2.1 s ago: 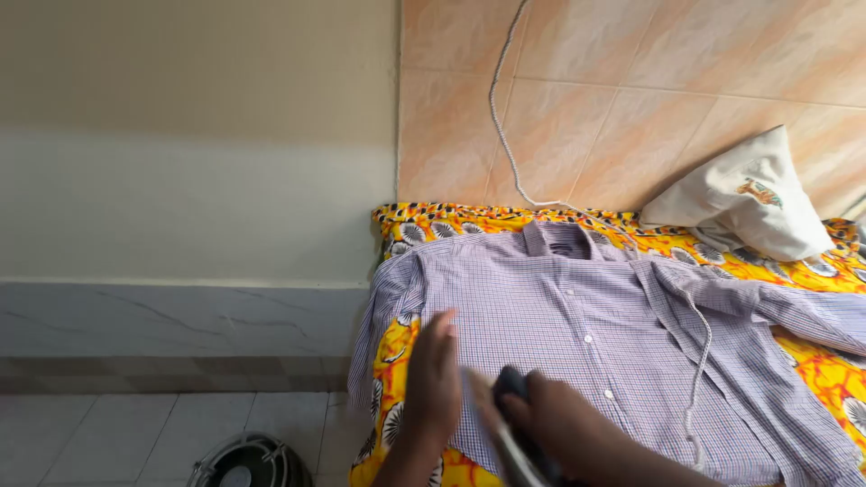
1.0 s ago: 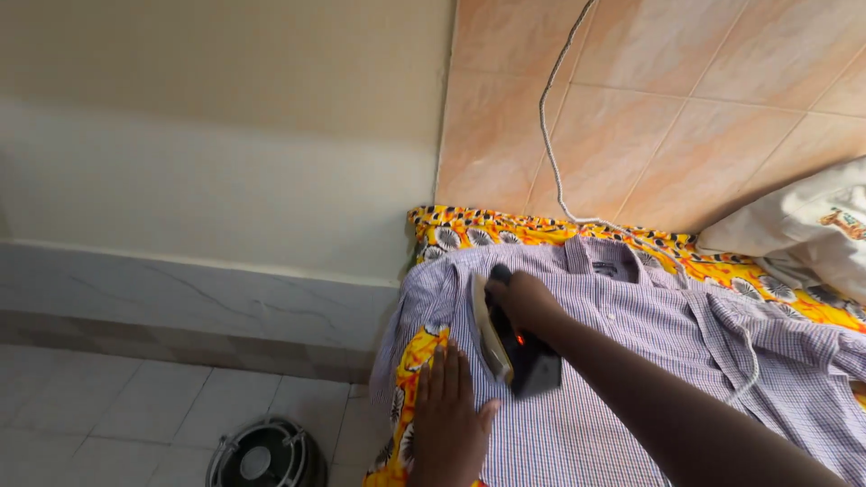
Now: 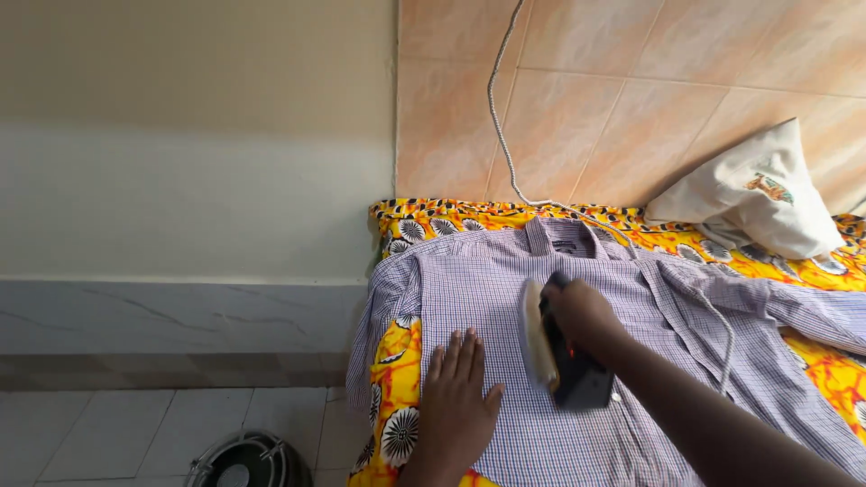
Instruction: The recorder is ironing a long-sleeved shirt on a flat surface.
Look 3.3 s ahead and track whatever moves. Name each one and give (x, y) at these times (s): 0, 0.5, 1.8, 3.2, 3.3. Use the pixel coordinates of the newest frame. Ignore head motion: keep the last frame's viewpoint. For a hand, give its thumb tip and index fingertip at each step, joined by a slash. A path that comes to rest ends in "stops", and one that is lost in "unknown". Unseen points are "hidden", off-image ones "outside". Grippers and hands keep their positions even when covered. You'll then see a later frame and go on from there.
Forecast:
black corded clothes iron: (564, 348) (522, 398) (698, 436) (794, 258) (777, 262)
left hand: (502, 385)/(475, 343) (468, 362)/(454, 334) (428, 353)/(408, 341) (440, 368)/(401, 350) (429, 368)/(391, 358)
right hand: (545, 292)/(561, 309) (496, 343)/(516, 347) (667, 372)/(697, 384) (767, 241)/(764, 227) (751, 248)/(755, 238)

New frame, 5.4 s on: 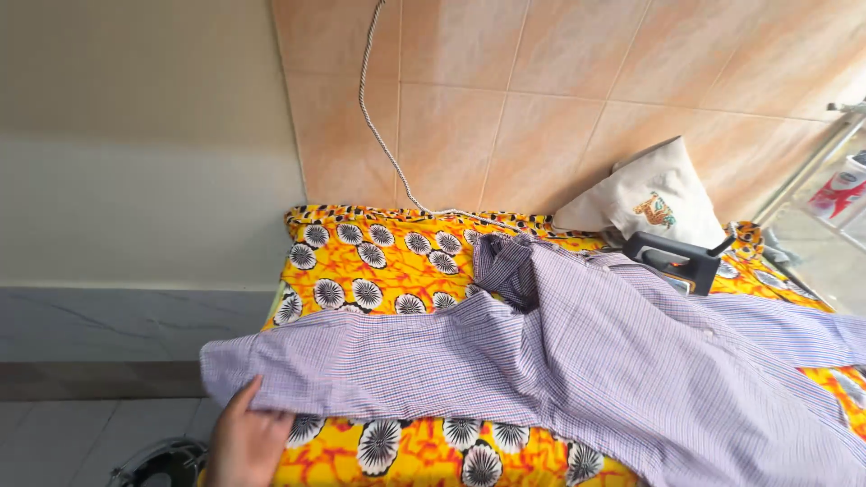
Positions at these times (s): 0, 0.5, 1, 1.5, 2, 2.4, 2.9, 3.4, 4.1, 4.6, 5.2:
black corded clothes iron: (673, 265) (673, 265) (673, 265) (673, 265) (673, 265) (673, 265) (673, 265) (673, 265) (672, 243) (601, 256) (493, 277)
purple checked long-sleeved shirt: (622, 363) (609, 327) (591, 320) (586, 331) (606, 297) (606, 291) (599, 279) (569, 309) stops
left hand: (256, 380)/(272, 365) (248, 336)/(195, 345) (322, 344)/(305, 349) (300, 359)/(282, 371) (330, 313)/(313, 317) (324, 369)/(305, 343) (297, 349)/(279, 353) (384, 396)/(373, 339) (245, 453)/(256, 395) (363, 402)/(356, 362) (413, 369)/(414, 349)

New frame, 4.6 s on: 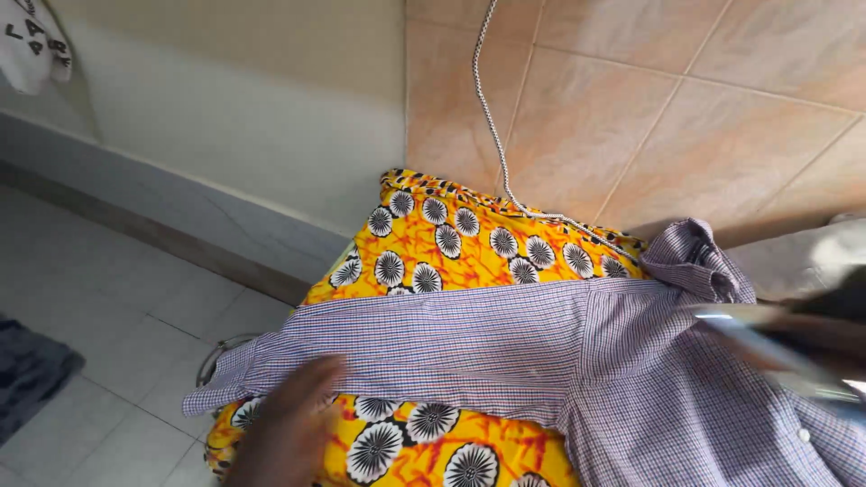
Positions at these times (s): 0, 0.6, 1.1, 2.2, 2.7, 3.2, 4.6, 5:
black corded clothes iron: (723, 368) (519, 336) (470, 352) (379, 334) (347, 319) (320, 336) (293, 354) (458, 350)
purple checked long-sleeved shirt: (663, 379) (663, 379) (663, 379) (539, 334) (503, 334) (473, 328) (507, 328) (501, 325)
left hand: (328, 418)/(337, 372) (397, 404)/(407, 382) (355, 409)/(352, 394) (226, 348)/(241, 355) (231, 341)/(237, 335) (211, 350)/(217, 303) (250, 325)/(254, 318) (234, 326)/(207, 301)

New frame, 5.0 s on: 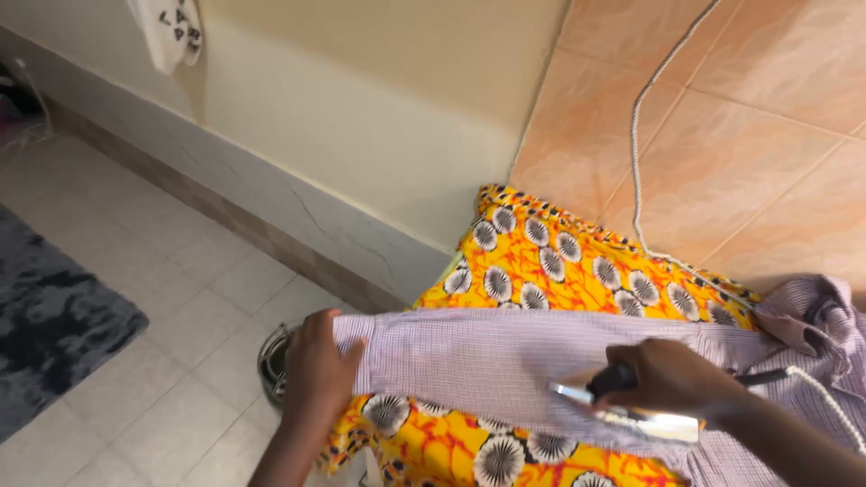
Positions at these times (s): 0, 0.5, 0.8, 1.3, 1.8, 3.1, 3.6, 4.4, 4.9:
black corded clothes iron: (633, 405) (664, 426) (705, 465) (695, 418) (641, 386) (493, 359) (479, 354) (557, 395) (709, 480)
purple checked long-sleeved shirt: (724, 392) outside outside outside outside (654, 370) (669, 382) (730, 414) outside
left hand: (367, 341)/(339, 313) (530, 405)/(532, 369) (529, 412)/(531, 364) (529, 408)/(531, 360) (467, 334)/(464, 313) (397, 312)/(385, 318) (373, 332)/(364, 316) (341, 324)/(328, 327) (551, 388)/(550, 338)
right hand: (595, 406)/(611, 376) (625, 414)/(638, 402) (665, 440)/(673, 423) (650, 368)/(663, 366) (598, 358)/(613, 349) (461, 350)/(473, 326) (446, 350)/(461, 319) (511, 368)/(523, 358) (673, 417)/(690, 413)

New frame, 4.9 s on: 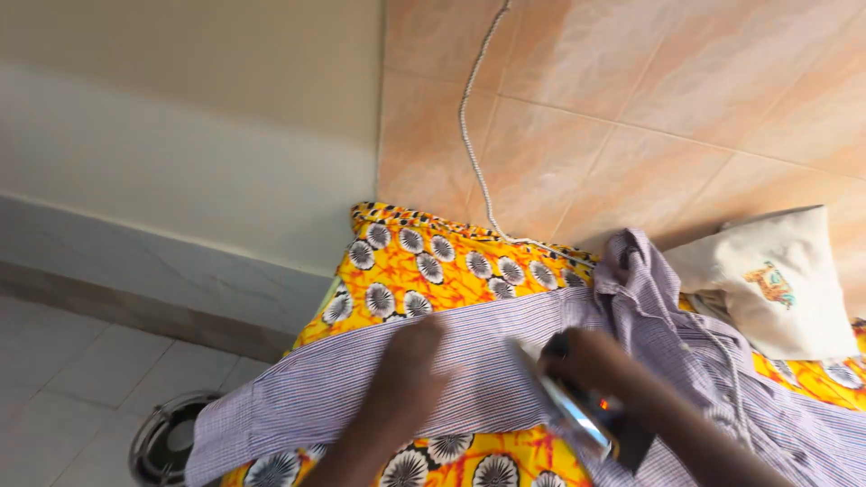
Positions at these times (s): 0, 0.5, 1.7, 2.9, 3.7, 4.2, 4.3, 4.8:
black corded clothes iron: (582, 405) (593, 344) (564, 377) (391, 379) (359, 370) (473, 334) (475, 339) (395, 372)
purple checked long-sleeved shirt: (656, 399) (656, 399) (656, 399) (656, 399) (532, 341) stops
left hand: (444, 368)/(434, 323) (504, 379)/(499, 332) (385, 384)/(366, 336) (251, 424)/(261, 389) (252, 377)/(229, 360) (221, 401)/(217, 399) (206, 396)/(242, 402) (248, 358)/(261, 356)
right hand: (549, 362)/(561, 355) (567, 308)/(585, 308) (538, 382)/(542, 357) (368, 392)/(368, 363) (324, 375)/(340, 346) (435, 318)/(449, 304) (430, 329)/(442, 313) (363, 373)/(372, 350)

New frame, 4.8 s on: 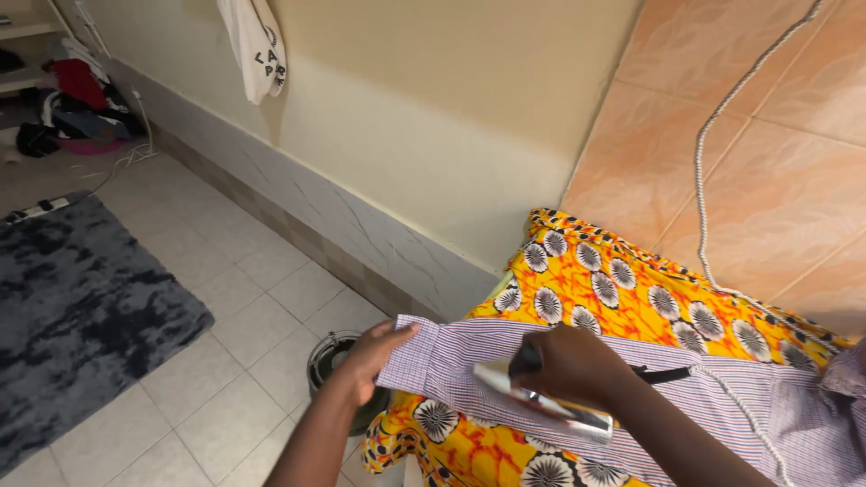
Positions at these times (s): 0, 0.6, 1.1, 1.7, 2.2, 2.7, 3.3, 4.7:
black corded clothes iron: (548, 395) (518, 370) (779, 457) outside outside outside outside (710, 482)
purple checked long-sleeved shirt: (731, 426) (699, 420) (809, 486) outside outside outside outside outside
left hand: (414, 329)/(420, 331) (402, 334)/(402, 339) (390, 343)/(388, 340) (666, 471)/(659, 408) (669, 472)/(659, 406) (594, 387)/(577, 349) (498, 356)/(489, 345) (639, 354)/(619, 343)
right hand: (516, 384)/(527, 364) (483, 360)/(497, 346) (725, 401)/(751, 412) (781, 474)/outside (761, 428)/(794, 434) outside outside (690, 416)/(703, 420)

